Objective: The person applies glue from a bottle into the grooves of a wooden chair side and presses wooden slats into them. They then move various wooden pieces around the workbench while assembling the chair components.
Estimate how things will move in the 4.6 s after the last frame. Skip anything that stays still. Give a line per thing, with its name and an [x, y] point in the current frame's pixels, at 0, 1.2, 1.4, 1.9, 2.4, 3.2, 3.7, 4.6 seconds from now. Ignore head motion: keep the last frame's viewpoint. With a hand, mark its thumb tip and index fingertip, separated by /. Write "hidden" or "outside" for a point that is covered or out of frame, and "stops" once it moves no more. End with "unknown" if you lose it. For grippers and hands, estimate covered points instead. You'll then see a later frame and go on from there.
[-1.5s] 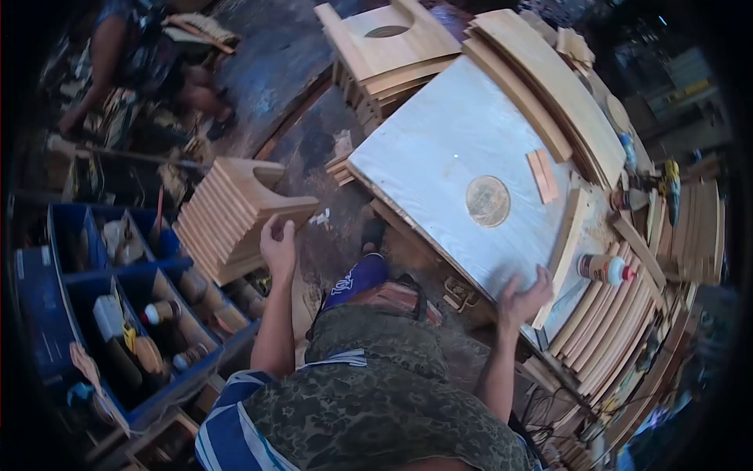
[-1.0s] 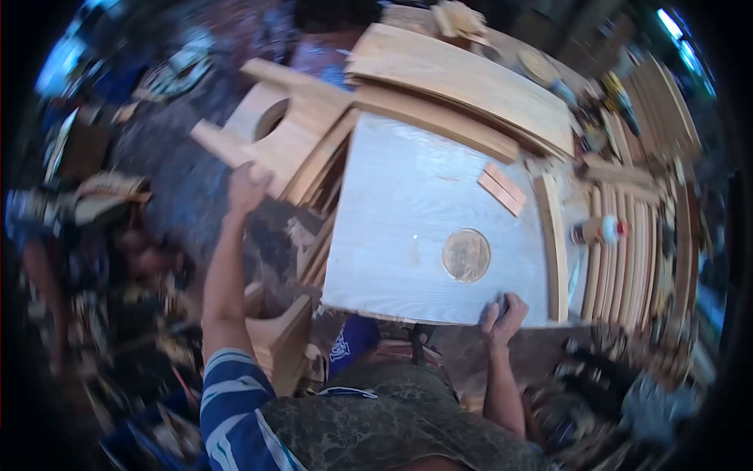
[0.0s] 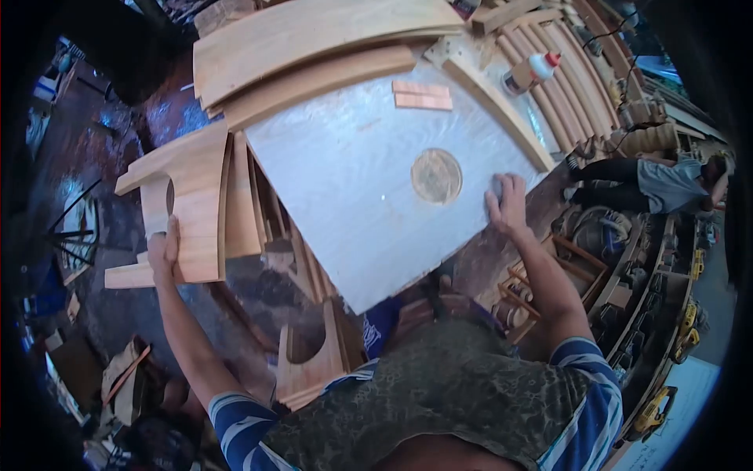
arched wooden chair side panel: [198, 206] [396, 426] [365, 432] [343, 465] [514, 414] [514, 172] [527, 158] [576, 175]
left hand: [174, 221]/[168, 243] [356, 417]/[355, 418] [349, 427]/[348, 425] [319, 455]/[320, 451] [450, 399]/[421, 403] [493, 217]/[448, 204] [580, 85]/[498, 70] [614, 146]/[595, 81]
right hand: [488, 195]/[497, 175] [407, 216]/[383, 186] [407, 218]/[386, 199] [515, 226]/[511, 213] [515, 193]/[486, 193] [541, 191]/[519, 185] [545, 186]/[521, 181] [545, 199]/[538, 195]

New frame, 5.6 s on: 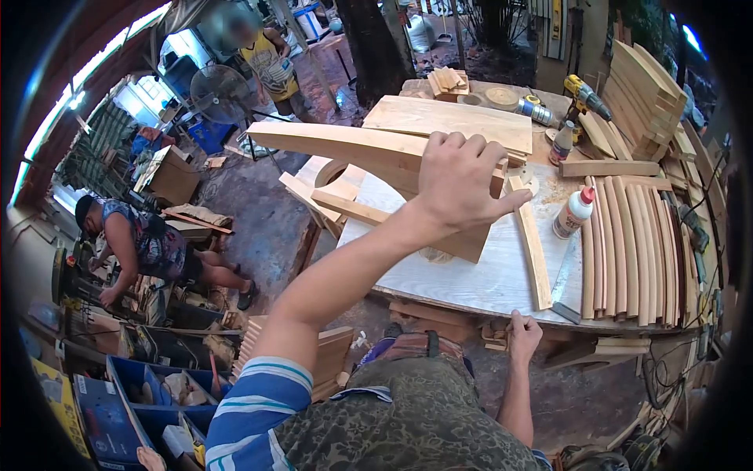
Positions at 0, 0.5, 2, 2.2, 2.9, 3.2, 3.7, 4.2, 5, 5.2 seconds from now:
arched wooden chair side panel: [394, 162] [399, 172] [380, 167] [392, 167] [412, 159] [400, 153] [435, 139] [446, 143] [492, 200] [492, 200]
small flat wooden slat: [476, 200] [476, 200] [476, 200] [476, 200] [476, 200] [472, 199] [466, 198] [480, 210] [513, 229] [508, 223]
long wooden rail: [532, 244] [532, 244] [533, 241] [532, 245] [549, 240] [548, 249] stops
left hand: [520, 196]/[499, 161] [501, 171]/[493, 155] [499, 192]/[488, 169] [497, 186]/[488, 168] [507, 191]/[507, 157] [504, 192]/[506, 158] [502, 185]/[504, 162] [507, 194]/[514, 173] [491, 213]/[521, 172] [491, 213]/[518, 172]
right hand: [517, 311]/[514, 328] [508, 315]/[506, 325] [531, 286]/[550, 266] [532, 286]/[546, 269] [530, 289]/[543, 276] [491, 264]/[493, 250] [479, 206]/[482, 198] [495, 224]/[495, 221] [519, 234]/[525, 218] [516, 230]/[519, 215]

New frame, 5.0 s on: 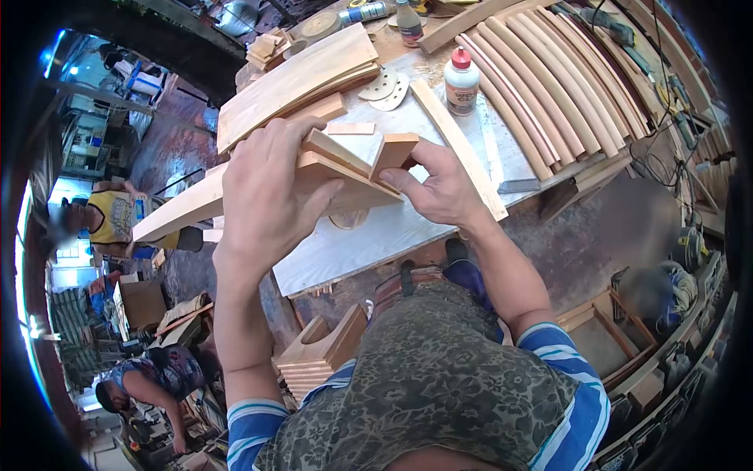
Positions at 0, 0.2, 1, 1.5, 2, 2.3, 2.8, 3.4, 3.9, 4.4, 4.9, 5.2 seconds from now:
arched wooden chair side panel: [312, 179] [312, 179] [218, 187] [218, 185] [210, 204] [216, 203] [209, 192] [207, 185] [205, 177] [212, 181] [210, 202] [201, 248]
small flat wooden slat: [393, 155] [384, 153] [341, 144] [351, 132] [355, 119] [370, 120] [341, 142] [324, 145] [325, 142] [419, 158] [437, 144] [437, 144]
left hand: [328, 188]/[319, 123] [328, 188]/[316, 126] [372, 145]/[311, 128] [362, 138]/[307, 128] [349, 131]/[295, 139] [335, 128]/[288, 124] [346, 139]/[297, 129] [336, 149]/[290, 126] [331, 160]/[289, 93] [334, 169]/[303, 93] [298, 133]/[287, 130] [143, 127]/[141, 136]
right hand: [385, 176]/[381, 153] [379, 173]/[372, 154] [372, 164]/[351, 133] [373, 154]/[374, 149] [362, 152]/[353, 147] [362, 161]/[359, 151] [398, 61]/[356, 47] [392, 76]/[381, 73] [320, 148]/[299, 112] [435, 156]/[439, 143] [447, 143]/[456, 120] [408, 218]/[397, 171]

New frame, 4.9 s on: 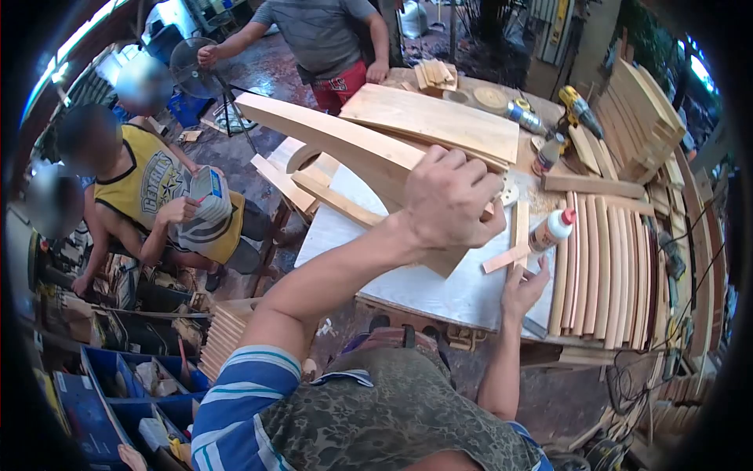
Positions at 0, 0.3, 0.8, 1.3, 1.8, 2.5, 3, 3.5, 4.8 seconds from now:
arched wooden chair side panel: [382, 171] [399, 213] [400, 93] [367, 97] [349, 74] [394, 86] [361, 79] [378, 100] [444, 94]
left hand: [491, 198]/[489, 190] [471, 104]/[460, 103] [237, 2]/[260, 10] [251, 36]/[253, 29] [507, 60]/[468, 30] [230, 41]/[226, 61] [516, 80]/[478, 46] [265, 70]/[247, 39] [255, 32]/[265, 32]
right hand: [519, 265]/[537, 254] [465, 295]/[483, 259] [650, 189]/[650, 159] [577, 88]/[572, 76] [565, 82]/[574, 68] [566, 78]/[571, 69] [569, 82]/[574, 73] [571, 89]/[577, 79] [562, 218]/[561, 212]

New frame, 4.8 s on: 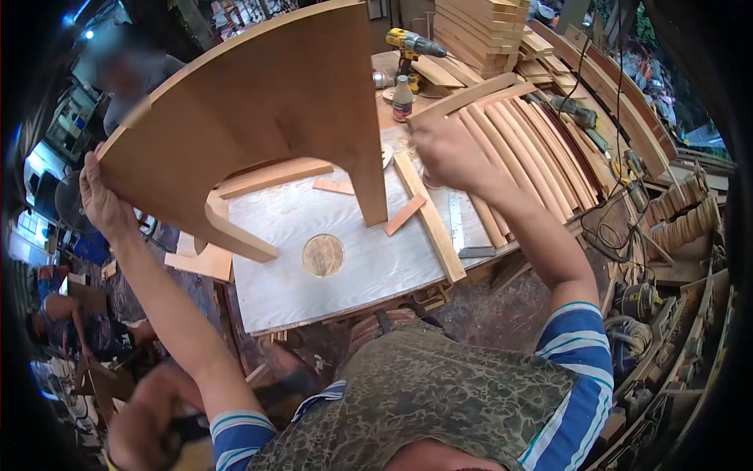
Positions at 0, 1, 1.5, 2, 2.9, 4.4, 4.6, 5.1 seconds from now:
arched wooden chair side panel: [259, 112] hidden hidden hidden [218, 215] [114, 284] [116, 284] [125, 264]

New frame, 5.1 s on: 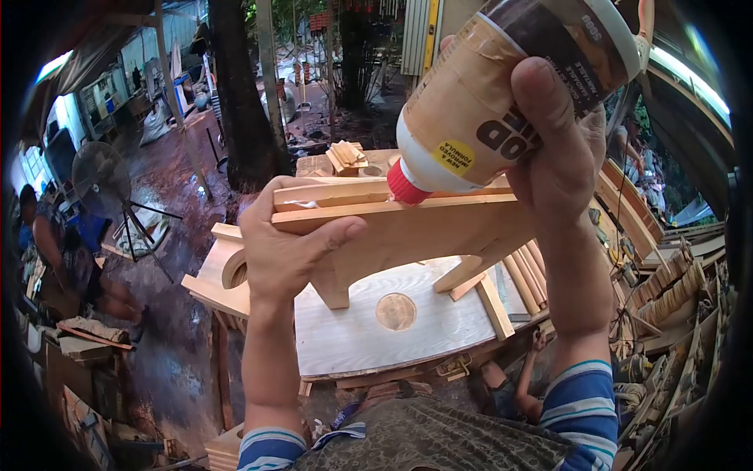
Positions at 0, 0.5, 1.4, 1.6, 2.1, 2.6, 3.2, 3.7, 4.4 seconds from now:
arched wooden chair side panel: [406, 233] [440, 232] [465, 244] [466, 241] [459, 272] [471, 311] [425, 195] [342, 177] [409, 189]
wood glue bottle with red cap: [506, 100] [578, 118] [628, 159] [638, 164] [656, 184] [657, 204] [590, 179] [494, 229] [494, 231]
left hand: [365, 225]/[326, 187] [360, 237]/[319, 196] [343, 271]/[296, 221] [340, 273]/[294, 222] [334, 325]/[279, 252] [308, 382]/[282, 297] [287, 179]/[280, 162] [170, 159]/[190, 157] [270, 170]/[259, 157]
right hand: [540, 66]/[495, 29] [621, 103]/[579, 63] [666, 154]/[633, 116] [670, 159]/[642, 121] [688, 187]/[652, 136] [697, 195]/[653, 148] [611, 153]/[591, 145] [482, 245]/[480, 240] [464, 293]/[470, 288]

